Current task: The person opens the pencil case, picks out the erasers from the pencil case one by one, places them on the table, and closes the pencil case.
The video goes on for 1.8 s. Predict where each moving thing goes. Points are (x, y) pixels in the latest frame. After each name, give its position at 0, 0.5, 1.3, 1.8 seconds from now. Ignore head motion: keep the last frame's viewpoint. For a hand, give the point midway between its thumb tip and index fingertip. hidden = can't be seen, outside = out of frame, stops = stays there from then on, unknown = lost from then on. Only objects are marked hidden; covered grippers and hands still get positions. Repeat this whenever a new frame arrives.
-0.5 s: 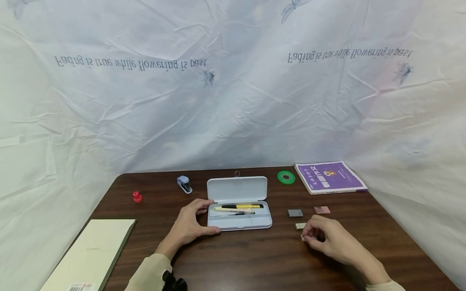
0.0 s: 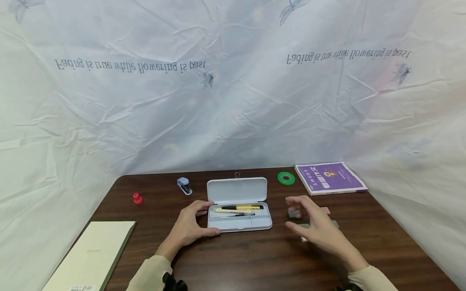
right hand: (288, 215) (268, 208) (265, 208) (261, 218)

